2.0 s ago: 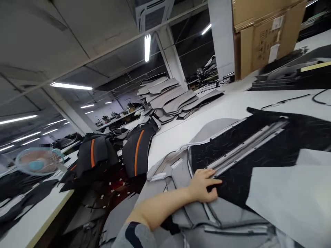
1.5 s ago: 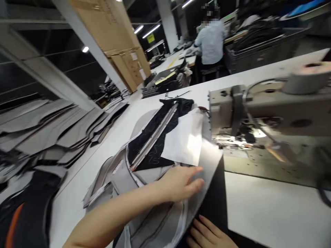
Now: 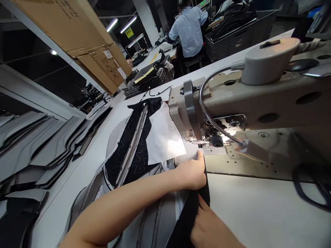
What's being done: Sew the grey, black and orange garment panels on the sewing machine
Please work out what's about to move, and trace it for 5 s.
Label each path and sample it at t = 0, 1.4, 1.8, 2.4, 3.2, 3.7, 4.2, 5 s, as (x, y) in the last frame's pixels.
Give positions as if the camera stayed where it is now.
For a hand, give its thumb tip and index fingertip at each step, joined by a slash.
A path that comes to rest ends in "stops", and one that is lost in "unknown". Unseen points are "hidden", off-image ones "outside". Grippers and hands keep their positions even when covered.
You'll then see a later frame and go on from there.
grey and black sewn garment panels: (155, 176) (148, 177) (150, 176) (150, 174) (150, 172) (154, 172) (152, 174) (155, 168)
left hand: (200, 175)/(199, 150) (191, 197)/(196, 165) (187, 192)/(198, 164) (194, 178)/(197, 153) (194, 176)/(199, 151) (198, 167)/(201, 148) (190, 185)/(197, 161) (187, 175)/(199, 153)

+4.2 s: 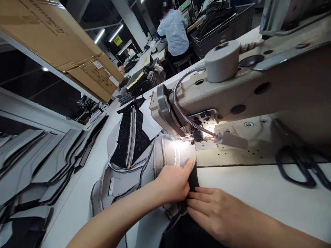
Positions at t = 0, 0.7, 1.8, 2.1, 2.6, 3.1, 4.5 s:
grey and black sewn garment panels: (147, 176) (151, 169) (152, 170) (155, 170) (155, 162) (151, 166) (154, 168)
left hand: (185, 181)/(191, 157) (182, 173)/(192, 150) (184, 164)/(192, 165) (187, 157)/(196, 154) (175, 190)/(179, 162) (168, 163)/(174, 160) (197, 164)/(194, 151)
right hand: (198, 216)/(186, 211) (217, 192)/(196, 184) (199, 195)/(185, 188) (201, 182)/(190, 178) (191, 194)/(175, 199) (195, 209)/(176, 205) (198, 207)/(184, 206)

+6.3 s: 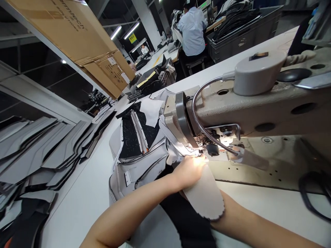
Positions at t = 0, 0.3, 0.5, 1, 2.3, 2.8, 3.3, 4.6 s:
left hand: (205, 164)/(208, 161) (230, 202)/(209, 161) (206, 192)/(209, 161) (203, 174)/(201, 155) (197, 171)/(200, 161) (197, 168)/(200, 156) unknown

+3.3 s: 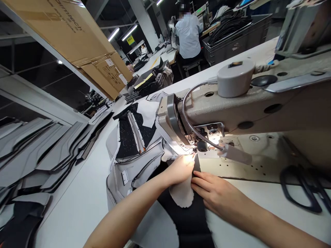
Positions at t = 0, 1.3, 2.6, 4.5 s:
grey and black sewn garment panels: (153, 172) (155, 172) (159, 161) (149, 152)
right hand: (202, 195)/(191, 188) (195, 220)/(183, 213) (203, 184)/(190, 175) (197, 156)/(196, 159)

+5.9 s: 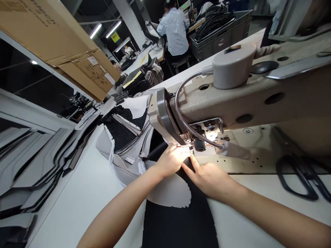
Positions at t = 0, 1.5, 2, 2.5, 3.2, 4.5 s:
grey and black sewn garment panels: (153, 162) (127, 186) (131, 199) (133, 200) (124, 207) (129, 186)
left hand: (185, 154)/(192, 153) (64, 204)/(88, 184) outside/(185, 227) (158, 187)/(164, 165) (148, 176)/(156, 162) (161, 203)/(159, 197)
right hand: (199, 172)/(184, 162) (159, 162)/(159, 149) (181, 238)/(171, 222) (182, 192)/(173, 190) unknown

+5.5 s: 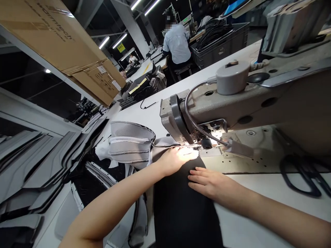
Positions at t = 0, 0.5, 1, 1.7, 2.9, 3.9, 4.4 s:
grey and black sewn garment panels: (140, 179) (140, 180) (140, 180) (136, 184) (137, 189) (143, 189) (146, 186)
left hand: (188, 158)/(196, 155) (191, 158)/(196, 154) (189, 162)/(199, 159) (156, 184)/(164, 164) (184, 217)/(189, 198) (187, 191)/(197, 173) (192, 169)/(202, 168)
right hand: (201, 185)/(187, 187) (216, 198)/(188, 184) (183, 195)/(173, 189) (181, 200)/(171, 195) (183, 181)/(179, 183) (189, 238)/(184, 214) (193, 222)/(191, 199)

